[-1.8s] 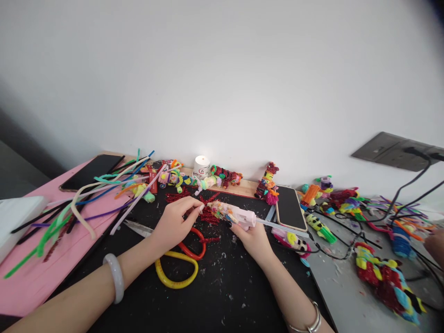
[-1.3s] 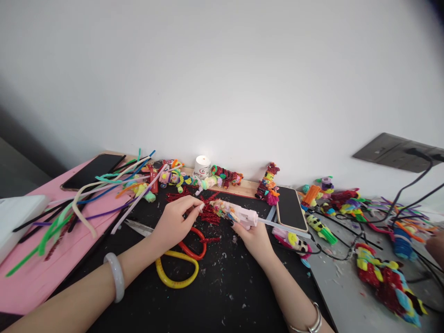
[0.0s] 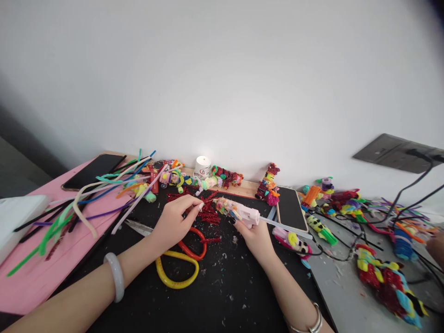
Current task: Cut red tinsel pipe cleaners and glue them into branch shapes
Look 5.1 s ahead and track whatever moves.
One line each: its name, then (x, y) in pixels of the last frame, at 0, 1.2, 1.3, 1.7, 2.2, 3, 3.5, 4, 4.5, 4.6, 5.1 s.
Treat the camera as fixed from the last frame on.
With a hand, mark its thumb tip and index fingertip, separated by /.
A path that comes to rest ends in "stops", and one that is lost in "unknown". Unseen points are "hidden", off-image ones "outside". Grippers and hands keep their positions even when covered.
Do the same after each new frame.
red tinsel pipe cleaner branch: (209, 199) (209, 198) (209, 198) (209, 198) (208, 199) (221, 217) (222, 218) (222, 218) (222, 219) (222, 220) (219, 233)
left hand: (200, 205)/(202, 209) (199, 205)/(202, 209) (199, 205)/(202, 209) (199, 204)/(202, 208) (199, 204)/(201, 207) (214, 218)/(213, 227) (216, 221)/(214, 229) (216, 221)/(213, 230) (217, 224)/(214, 233) stops
right hand: (235, 221)/(232, 213) (238, 218)/(235, 207) (238, 219)/(235, 207) (240, 219)/(235, 206) (242, 214)/(240, 209) (231, 223)/(226, 218) (228, 223)/(226, 220) (229, 221)/(225, 220) (230, 220)/(231, 226) (231, 220)/(232, 226) (223, 233)/(227, 235)

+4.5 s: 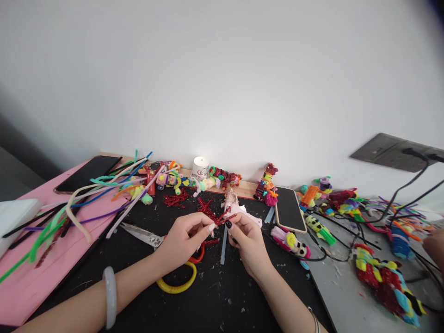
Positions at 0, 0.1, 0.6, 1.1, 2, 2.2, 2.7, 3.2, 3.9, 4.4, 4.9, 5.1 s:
red tinsel pipe cleaner branch: (220, 221) (220, 222) (216, 235) stops
left hand: (215, 226)/(212, 235) (214, 228)/(213, 235) (213, 228)/(213, 238) (213, 229)/(207, 242) (211, 228)/(210, 239) (211, 227)/(209, 238) (212, 228)/(209, 239) (213, 231)/(211, 243) stops
right hand: (228, 222)/(229, 228) (229, 221)/(230, 228) (221, 235)/(225, 237) (221, 237)/(225, 237) (224, 230)/(222, 238) (224, 231)/(221, 238) (223, 231)/(222, 241) stops

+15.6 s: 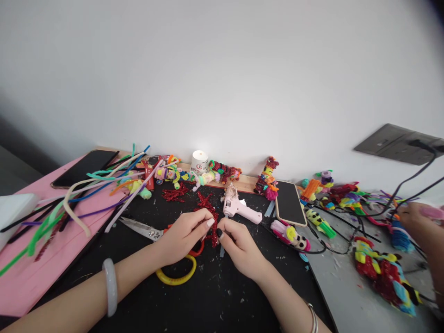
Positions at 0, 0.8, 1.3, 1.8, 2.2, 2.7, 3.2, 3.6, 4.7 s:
left hand: (213, 220)/(208, 233) (214, 226)/(211, 238) (214, 228)/(210, 239) (212, 229)/(208, 240) (212, 226)/(208, 236) (212, 224)/(209, 235) stops

